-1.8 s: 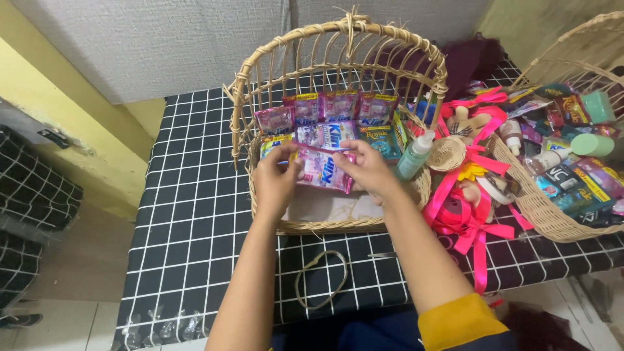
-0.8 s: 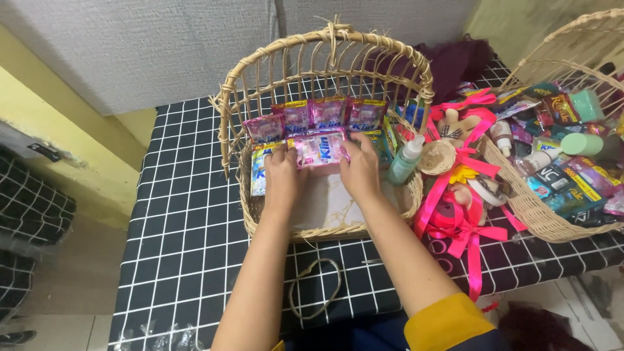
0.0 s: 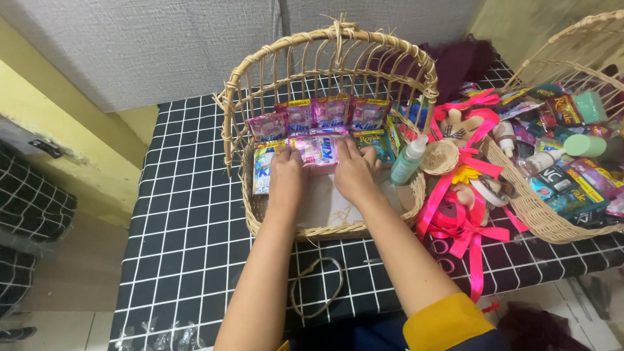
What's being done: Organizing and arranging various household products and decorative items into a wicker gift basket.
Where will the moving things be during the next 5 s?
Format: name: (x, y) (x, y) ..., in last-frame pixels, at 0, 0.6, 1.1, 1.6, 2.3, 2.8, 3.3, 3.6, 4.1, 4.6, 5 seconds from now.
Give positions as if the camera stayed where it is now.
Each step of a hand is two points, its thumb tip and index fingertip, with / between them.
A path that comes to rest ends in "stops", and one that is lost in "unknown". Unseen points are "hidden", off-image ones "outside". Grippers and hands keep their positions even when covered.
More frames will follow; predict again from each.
roll of clear tape: (317, 287) (317, 287) (317, 287) (317, 287) (319, 280) (349, 260) (352, 258) (359, 255) (370, 249) (372, 259) (372, 259)
left hand: (310, 166)/(297, 155) (310, 169)/(299, 149) (315, 172)/(300, 152) (314, 168)/(298, 148) (336, 301)/(325, 302) (341, 272)/(342, 281) (332, 258)/(339, 245) (337, 256)/(343, 227) (345, 268)/(345, 232) (350, 256)/(351, 254) (352, 246)/(350, 244)
right hand: (343, 166)/(339, 144) (344, 163)/(340, 143) (342, 163)/(338, 142) (343, 159)/(338, 137) (387, 214)/(382, 208) (368, 252)/(357, 230) (373, 272)/(371, 238) (360, 277)/(366, 243) (398, 241)/(384, 220) (389, 231)/(369, 221) (385, 227)/(368, 220)

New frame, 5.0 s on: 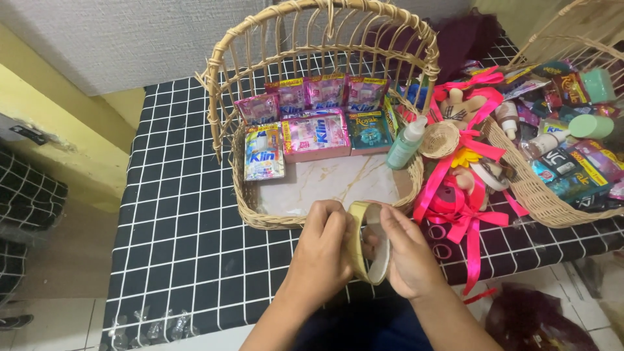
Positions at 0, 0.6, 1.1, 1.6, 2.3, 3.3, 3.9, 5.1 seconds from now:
roll of clear tape: (369, 243) (367, 254) (348, 306) hidden hidden (352, 235) (348, 228) (341, 226)
left hand: (347, 229)/(345, 228) (351, 231)/(349, 239) (317, 230)/(335, 225) (375, 325)/(366, 315) (351, 305)/(354, 300) (306, 232)/(319, 229) (368, 254)/(347, 196) (355, 232)/(334, 193)
right hand: (382, 210)/(364, 203) (367, 220)/(361, 218) (339, 274)/(343, 211) (354, 257)/(346, 257) (360, 251)/(353, 252) (397, 228)/(365, 214) (369, 225)/(356, 209) (347, 210)/(348, 209)

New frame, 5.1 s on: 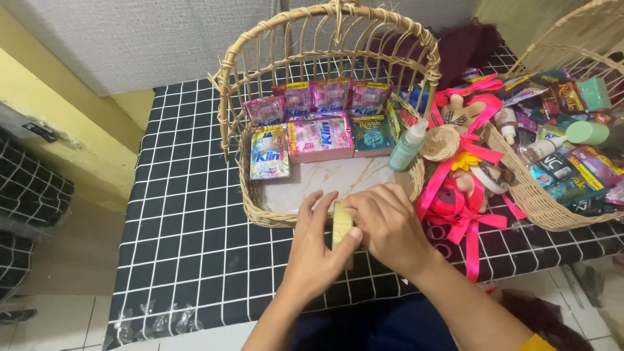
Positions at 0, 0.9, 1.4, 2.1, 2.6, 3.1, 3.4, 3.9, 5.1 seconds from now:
roll of clear tape: (342, 226) (345, 234) (343, 240) (332, 227) (331, 226) (335, 230) (342, 242) (346, 248) (342, 277)
scissors with pink and black handles: (435, 243) hidden hidden (411, 241) (417, 236) (405, 222) (400, 222) (392, 223) (404, 245)
left hand: (356, 231)/(336, 194) (369, 247)/(334, 200) (363, 250)/(358, 220) (350, 251)/(336, 200) (350, 253)/(337, 199) (354, 260)/(343, 202) (359, 271)/(355, 215) (362, 280)/(364, 222) (361, 303)/(356, 248)
right hand: (348, 209)/(350, 208) (350, 209)/(354, 207) (356, 208)/(349, 208) (444, 246)/(415, 234) (443, 246)/(424, 229) (434, 248)/(414, 219) (428, 246)/(407, 217) (413, 240)/(390, 220) (429, 259)/(414, 242)

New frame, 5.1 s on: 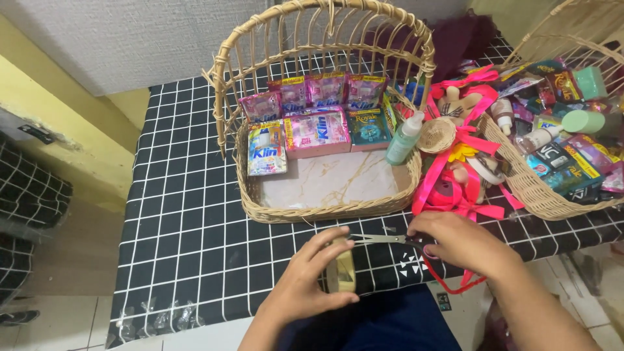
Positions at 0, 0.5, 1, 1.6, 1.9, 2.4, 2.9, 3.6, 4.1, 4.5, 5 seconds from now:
roll of clear tape: (340, 272) (354, 264) (350, 256) stops
scissors with pink and black handles: (402, 239) (386, 235) stops
left hand: (359, 297)/(353, 243) (372, 295)/(385, 241) (361, 265)/(331, 201) (344, 229)/(355, 192) (315, 157)/(324, 131) (312, 142)/(321, 129) (317, 145)/(321, 129) (316, 143)/(323, 129) stops
right hand: (428, 252)/(412, 236) (387, 233)/(376, 219) (365, 214)/(364, 204) (354, 210)/(355, 202) (366, 195)/(369, 191) (370, 189)/(373, 183) (360, 152)/(361, 151) (327, 141)/(343, 145) (329, 145)/(347, 145) stops

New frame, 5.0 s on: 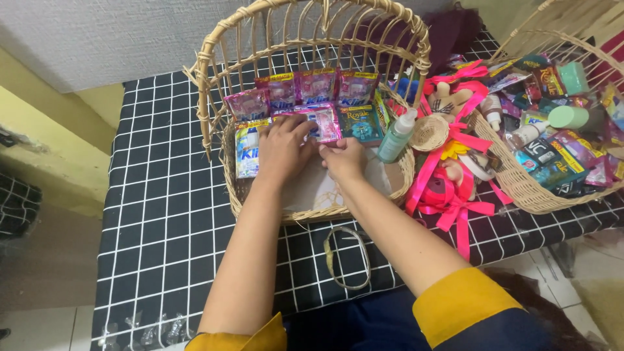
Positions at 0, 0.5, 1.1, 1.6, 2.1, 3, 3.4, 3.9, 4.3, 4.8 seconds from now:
left hand: (312, 139)/(315, 126) (313, 142)/(314, 125) (317, 144)/(316, 125) (308, 148)/(316, 126) (316, 143)/(315, 116) (290, 203)/(299, 195) stops
right hand: (323, 147)/(338, 143) (322, 152)/(336, 148) (320, 156)/(320, 148) (320, 169)/(322, 154) (317, 160)/(314, 155) (424, 204)/(422, 196) (417, 210)/(413, 202) (486, 173)/(485, 162) (515, 86)/(509, 68) (505, 66)/(504, 67)

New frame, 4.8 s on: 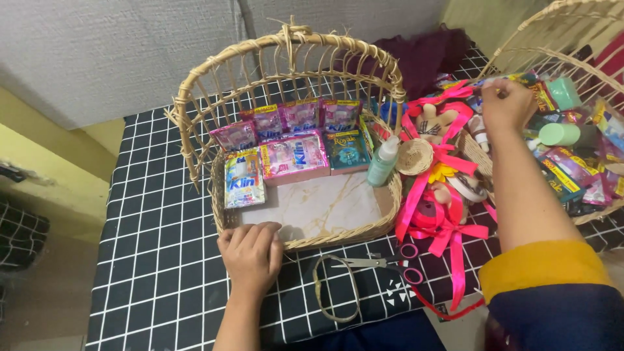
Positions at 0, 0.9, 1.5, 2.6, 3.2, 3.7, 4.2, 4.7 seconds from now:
white and yellow Klin detergent sachet: hidden (402, 179) (304, 195) (236, 169) (220, 176) (235, 175) stops
left hand: (274, 234)/(279, 229) (292, 235)/(288, 216) (277, 209)/(260, 180) (233, 198)/(213, 183) (219, 198)/(195, 173) (237, 197)/(221, 180) (232, 187)/(228, 173) (257, 195)/(250, 174)
right hand: (490, 84)/(489, 85) (422, 159)/(439, 135) (328, 197)/(332, 193) (314, 193)/(316, 177) (270, 215)/(268, 205) (277, 215)/(273, 206) stops

